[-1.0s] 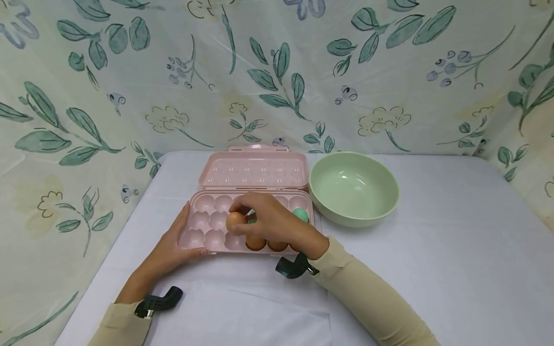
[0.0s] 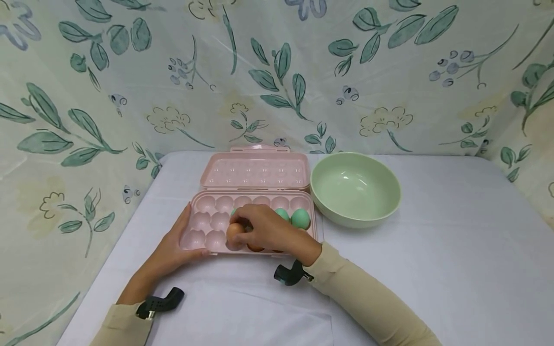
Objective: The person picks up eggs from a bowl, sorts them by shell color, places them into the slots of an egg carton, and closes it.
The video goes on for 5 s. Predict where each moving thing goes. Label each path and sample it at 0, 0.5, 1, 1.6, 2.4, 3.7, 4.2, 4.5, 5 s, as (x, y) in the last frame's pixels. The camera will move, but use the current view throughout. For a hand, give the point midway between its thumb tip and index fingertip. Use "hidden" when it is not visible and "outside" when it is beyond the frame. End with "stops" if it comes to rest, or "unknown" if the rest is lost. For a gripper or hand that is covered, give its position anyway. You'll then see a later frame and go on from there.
right hand: (235, 235) (235, 237) (235, 237) (235, 237) (235, 238) (235, 238) (237, 233) (236, 229) (255, 199)

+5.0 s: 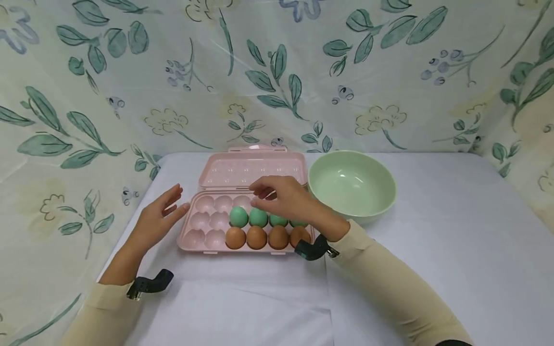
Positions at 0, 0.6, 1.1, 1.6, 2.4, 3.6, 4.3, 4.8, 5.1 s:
pink egg carton with hinged lid: (254, 171) (254, 171) (254, 171) (254, 171) (253, 170) (252, 166) (251, 159) (252, 156) (250, 154)
left hand: (187, 194) (194, 155) (202, 141) (210, 143) (211, 147) (216, 141) (211, 131) (208, 125) (203, 123)
right hand: (254, 198) (284, 151) (301, 135) (302, 134) (300, 136) (303, 135) (305, 124) (306, 121) (305, 119)

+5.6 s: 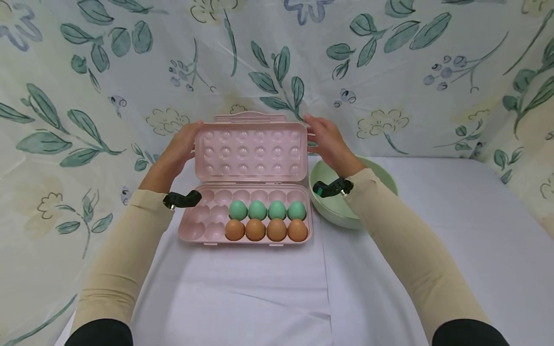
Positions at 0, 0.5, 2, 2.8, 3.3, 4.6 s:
pink egg carton with hinged lid: (251, 152) (249, 151) (246, 168) (244, 191) (248, 202) (247, 210)
left hand: (205, 121) (193, 119) (184, 156) (181, 194) (200, 222) (210, 236)
right hand: (310, 117) (313, 117) (317, 155) (312, 193) (292, 221) (279, 237)

